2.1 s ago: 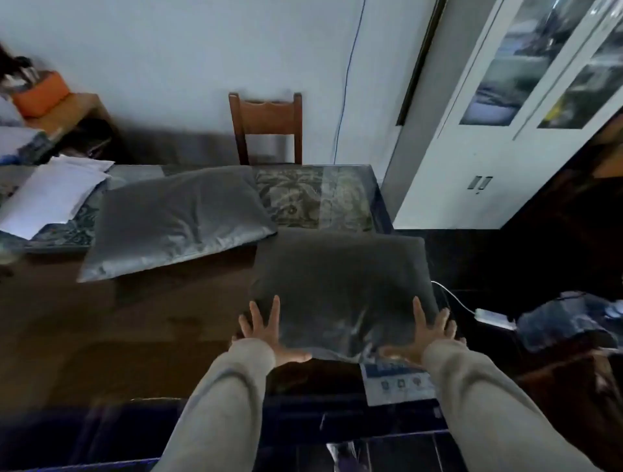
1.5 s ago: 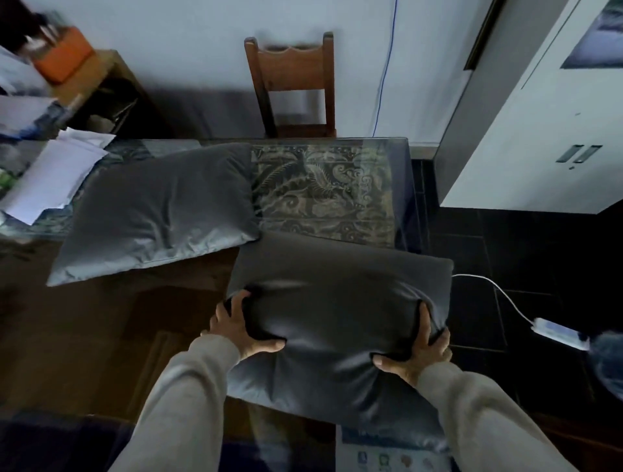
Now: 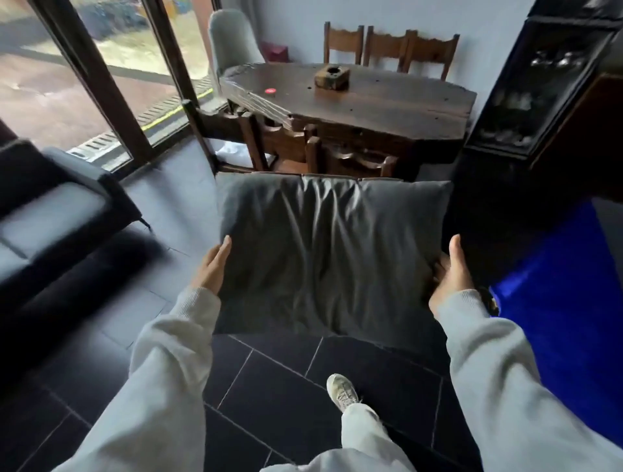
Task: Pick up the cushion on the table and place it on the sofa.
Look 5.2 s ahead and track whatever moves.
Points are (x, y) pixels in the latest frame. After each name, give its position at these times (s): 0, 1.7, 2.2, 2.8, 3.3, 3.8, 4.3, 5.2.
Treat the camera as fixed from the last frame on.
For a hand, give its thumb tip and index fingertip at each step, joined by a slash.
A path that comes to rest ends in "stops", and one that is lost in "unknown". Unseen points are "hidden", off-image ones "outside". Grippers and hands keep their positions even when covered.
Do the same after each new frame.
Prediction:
large grey cushion: (329, 258) outside outside outside outside outside outside outside
left hand: (233, 234)/(229, 246) outside outside outside outside outside outside outside
right hand: (448, 230)/(418, 245) (99, 138)/(79, 129) (10, 117)/(15, 121) outside outside outside/(3, 128) (5, 131)/(18, 135) outside

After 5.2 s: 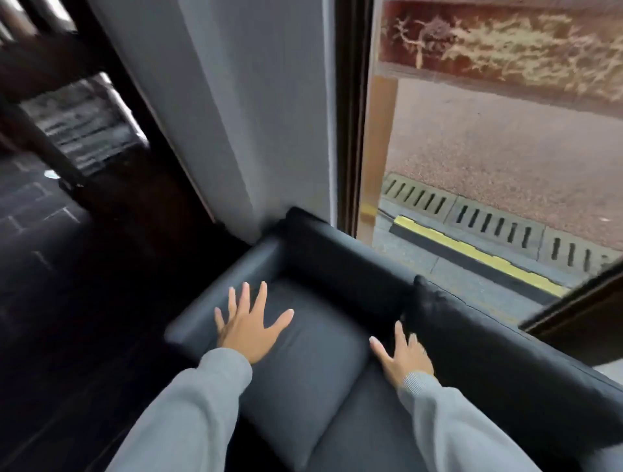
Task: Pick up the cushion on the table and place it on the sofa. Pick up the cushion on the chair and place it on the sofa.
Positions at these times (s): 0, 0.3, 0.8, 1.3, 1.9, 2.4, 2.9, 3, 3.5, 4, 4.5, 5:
left hand: (289, 309)/(262, 280) outside unknown
right hand: (374, 336)/(402, 323) (52, 361)/(110, 304) unknown

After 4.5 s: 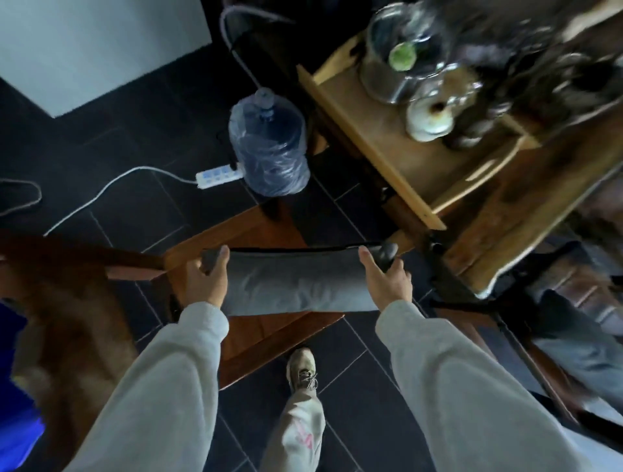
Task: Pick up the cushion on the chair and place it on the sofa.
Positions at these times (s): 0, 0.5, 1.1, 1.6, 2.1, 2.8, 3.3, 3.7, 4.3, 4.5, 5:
small narrow grey cushion: (300, 280) outside hidden hidden hidden hidden hidden hidden hidden hidden hidden
left hand: (222, 245)/(204, 259) (607, 449)/(525, 345) unknown
right hand: (365, 246)/(391, 259) outside unknown

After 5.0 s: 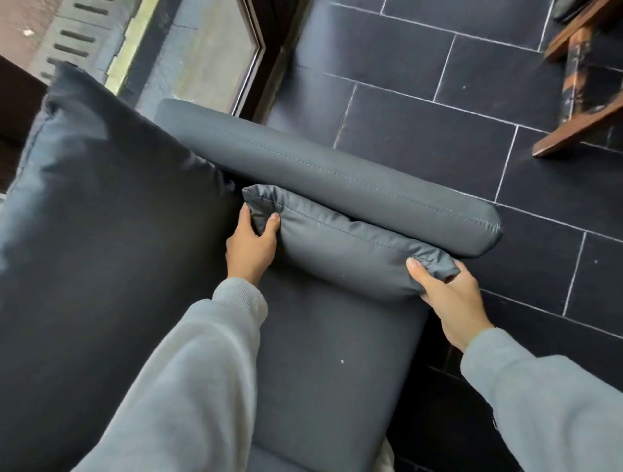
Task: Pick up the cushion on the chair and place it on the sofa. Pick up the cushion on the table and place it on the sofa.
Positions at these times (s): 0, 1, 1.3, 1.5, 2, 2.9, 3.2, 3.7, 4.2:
small narrow grey cushion: (349, 245) (385, 277) stops

